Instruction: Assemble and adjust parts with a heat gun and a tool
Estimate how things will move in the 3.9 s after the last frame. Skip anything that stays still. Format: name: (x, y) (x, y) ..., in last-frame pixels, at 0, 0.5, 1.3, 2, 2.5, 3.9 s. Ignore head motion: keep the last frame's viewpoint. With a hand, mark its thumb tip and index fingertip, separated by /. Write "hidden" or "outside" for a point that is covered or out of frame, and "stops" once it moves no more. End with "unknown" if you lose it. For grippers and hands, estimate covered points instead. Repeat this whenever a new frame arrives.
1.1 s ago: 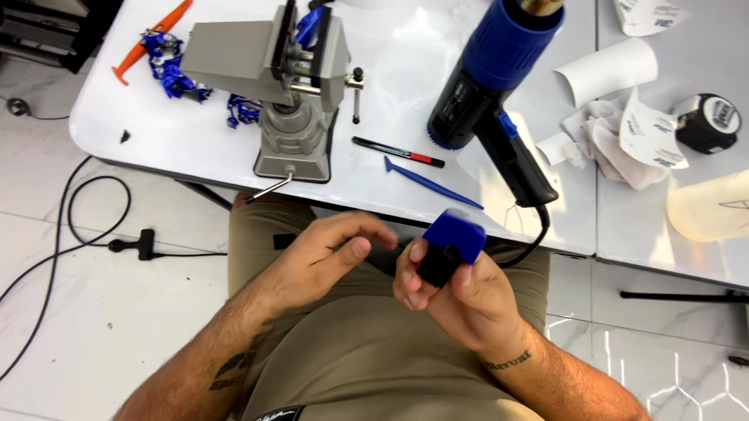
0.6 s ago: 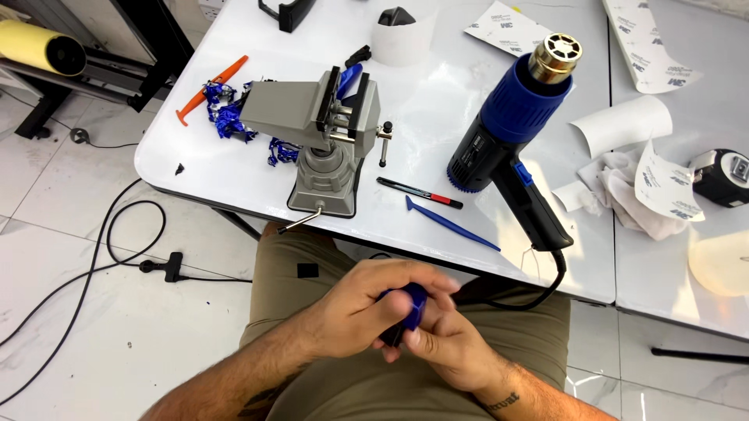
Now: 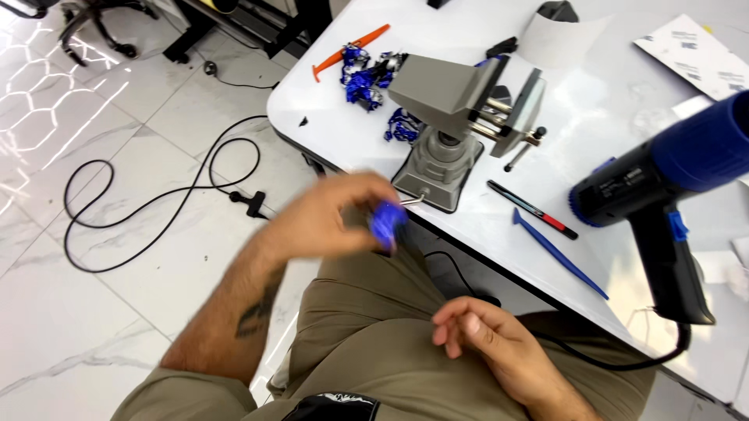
blue and black plastic cap part: (387, 225) (345, 122) stops
blue and black heat gun: (655, 181) (655, 181) (655, 181) (747, 175) outside outside
left hand: (394, 260)/(408, 221) (354, 144)/(335, 112) (381, 268)/(375, 236) (388, 258)/(382, 228) (392, 254)/(385, 225) (385, 182)/(389, 154)
right hand: (476, 316)/(433, 326) (462, 318)/(445, 318) (569, 296)/(564, 301) (716, 242)/(746, 240) outside (569, 38)/outside

